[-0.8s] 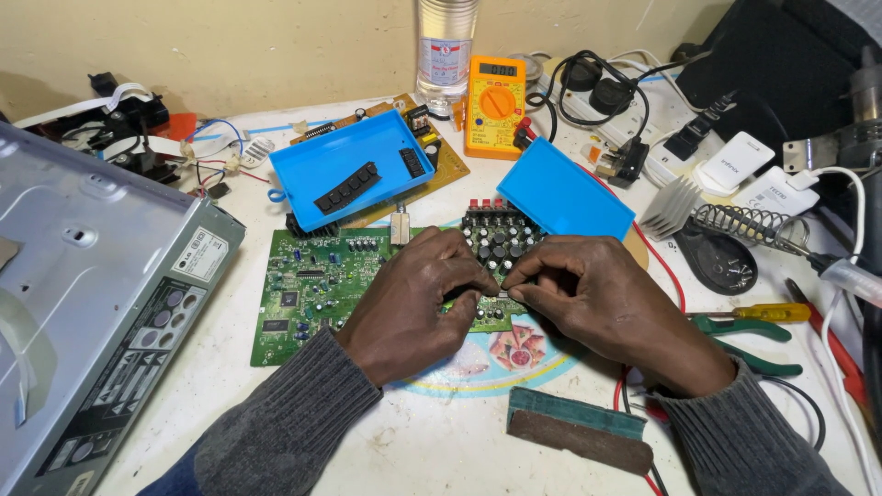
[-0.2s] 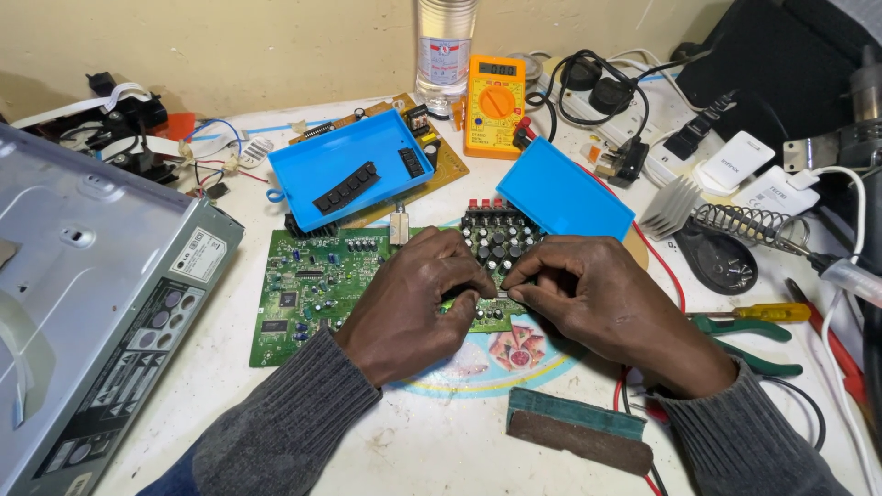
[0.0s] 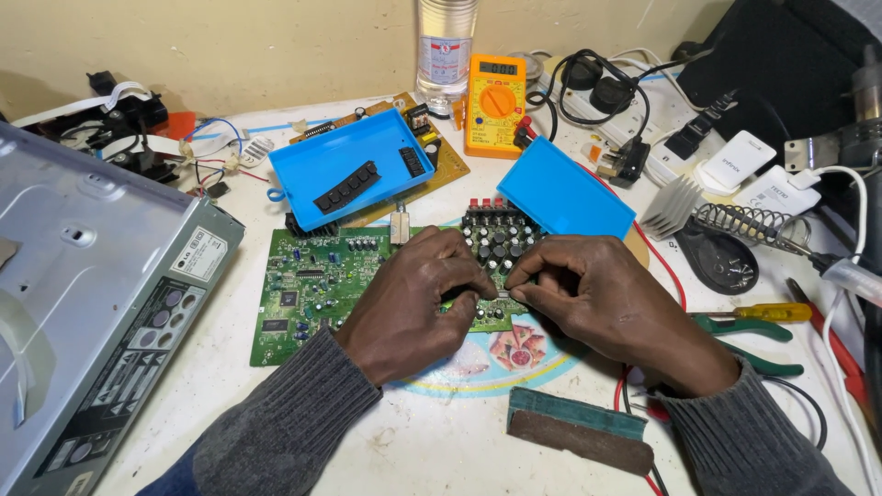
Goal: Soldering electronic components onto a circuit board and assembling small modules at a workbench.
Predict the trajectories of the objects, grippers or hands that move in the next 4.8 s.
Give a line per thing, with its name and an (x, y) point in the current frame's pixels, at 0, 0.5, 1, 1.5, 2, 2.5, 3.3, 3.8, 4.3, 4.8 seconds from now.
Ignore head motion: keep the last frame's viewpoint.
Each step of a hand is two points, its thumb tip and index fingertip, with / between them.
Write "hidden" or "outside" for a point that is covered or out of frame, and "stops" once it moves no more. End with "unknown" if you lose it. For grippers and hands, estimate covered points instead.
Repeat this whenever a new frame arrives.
left hand: (469, 293)/(491, 296) (467, 292)/(492, 297) (467, 292)/(492, 296) (467, 293)/(492, 297) (468, 295)/(492, 296) (468, 291)/(491, 297) (467, 287)/(490, 293) (464, 287)/(487, 293) (453, 293)/(477, 300) (457, 293)/(471, 300)
right hand: (514, 289)/(511, 296) (523, 288)/(526, 292) (521, 287)/(526, 296) (522, 287)/(526, 295) (522, 288)/(526, 295) (519, 288)/(525, 295) (520, 281)/(523, 289) (520, 283)/(520, 287) (528, 285)/(515, 275) (529, 290)/(519, 289)

